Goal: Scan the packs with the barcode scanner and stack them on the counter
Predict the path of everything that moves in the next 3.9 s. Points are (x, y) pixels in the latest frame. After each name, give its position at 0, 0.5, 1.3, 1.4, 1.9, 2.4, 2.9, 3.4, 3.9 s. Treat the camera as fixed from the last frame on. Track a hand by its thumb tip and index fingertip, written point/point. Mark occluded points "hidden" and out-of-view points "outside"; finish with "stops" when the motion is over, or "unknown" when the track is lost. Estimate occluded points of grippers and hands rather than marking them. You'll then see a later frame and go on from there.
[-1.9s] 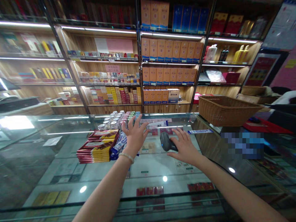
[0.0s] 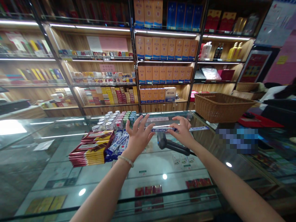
long blue and white candy pack: (162, 129) (162, 130) (164, 126) (164, 126) (169, 121) (201, 118) (205, 119) (203, 123) (202, 124)
left hand: (152, 132)/(154, 127) (152, 133)/(153, 128) (154, 132)/(152, 123) (152, 130)/(151, 124) (154, 126)/(153, 121) (181, 125)/(181, 120) (190, 124)/(188, 121) (189, 129)/(188, 126) (189, 129)/(189, 127)
right hand: (168, 129)/(168, 130) (167, 131)/(169, 125) (171, 128)/(172, 123) (171, 128)/(173, 123) (175, 122)/(175, 116) (203, 120)/(202, 115) (208, 121)/(206, 118) (206, 125)/(204, 123) (205, 127)/(203, 125)

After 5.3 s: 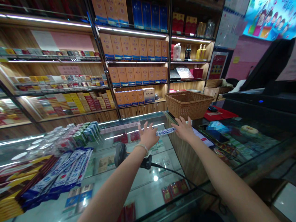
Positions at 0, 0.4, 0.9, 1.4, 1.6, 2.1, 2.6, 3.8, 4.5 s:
left hand: (158, 136)/(158, 130) (163, 135)/(158, 122) (158, 130)/(154, 118) (141, 127)/(136, 114) (130, 128)/(126, 116) (95, 140)/(93, 126) (76, 152)/(77, 138) (52, 180)/(49, 168) (60, 190)/(58, 176)
right hand: (175, 130)/(172, 125) (169, 131)/(168, 120) (168, 130)/(165, 120) (160, 125)/(158, 115) (152, 127)/(150, 117) (137, 133)/(134, 122) (126, 139)/(125, 128) (92, 153)/(89, 138) (86, 163)/(79, 159)

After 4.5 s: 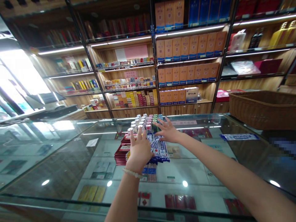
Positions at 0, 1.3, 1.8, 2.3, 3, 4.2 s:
long blue and white candy pack: (153, 142) (183, 129) (190, 131) (196, 127) (193, 131) (194, 132)
left hand: (153, 153)/(150, 143) (171, 134)/(171, 130) (178, 135)/(178, 130) (184, 130)/(184, 125) (181, 135)/(181, 130) (184, 136)/(184, 130)
right hand: (160, 140)/(155, 136) (194, 131)/(195, 128) (201, 133)/(202, 130) (206, 130)/(207, 127) (204, 133)/(204, 131) (203, 133)/(201, 134)

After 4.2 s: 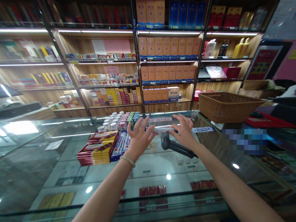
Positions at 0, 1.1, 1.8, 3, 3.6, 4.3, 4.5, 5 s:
dark grey barcode scanner: (173, 146) (173, 146) (173, 146) (171, 138) (170, 140) (170, 135) (167, 137) (167, 142)
long blue and white candy pack: (162, 129) (158, 131) (156, 127) (152, 125) stops
left hand: (154, 134)/(153, 128) (149, 131)/(149, 129) (146, 130)/(146, 128) (143, 129)/(142, 127) stops
right hand: (170, 130)/(170, 131) (164, 136)/(165, 119) (167, 154)/(171, 132) (172, 148)/(170, 143) (171, 151)/(170, 141) (172, 141)/(169, 131) (169, 142)/(167, 133) (169, 147)/(168, 140)

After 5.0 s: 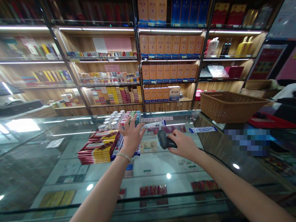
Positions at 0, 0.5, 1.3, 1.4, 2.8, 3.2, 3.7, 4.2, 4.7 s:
long blue and white candy pack: (154, 125) (154, 125) (159, 125) (161, 126) (165, 130) (165, 130) (165, 130) (177, 124) (199, 123)
left hand: (144, 129)/(144, 126) (144, 129)/(144, 126) (148, 129)/(148, 126) (151, 130)/(151, 127) (154, 129)/(154, 132) (155, 130)/(155, 129) (158, 133)/(156, 129) (170, 129)/(168, 126) (194, 128)/(192, 125)
right hand: (170, 147)/(169, 140) (170, 148)/(169, 139) (170, 129)/(170, 120) (168, 129)/(168, 120) (171, 131)/(172, 127) (171, 130)/(173, 127) (173, 129)/(174, 126) (187, 124)/(187, 120) (211, 123)/(210, 119)

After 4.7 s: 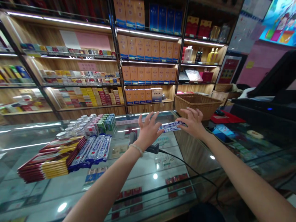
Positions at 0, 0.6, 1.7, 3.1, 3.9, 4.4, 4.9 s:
long blue and white candy pack: (170, 125) (175, 125) (177, 127) (173, 130) stops
left hand: (163, 130)/(161, 127) (168, 129)/(167, 128) (171, 130)/(171, 130) (171, 129)/(169, 120) (152, 123)/(152, 116) (128, 124)/(128, 117) (110, 133)/(112, 126)
right hand: (178, 125)/(178, 121) (182, 126)/(180, 124) (182, 128)/(180, 126) (179, 127)/(178, 118) (162, 123)/(160, 115) (144, 123)/(144, 116) (136, 130)/(136, 122)

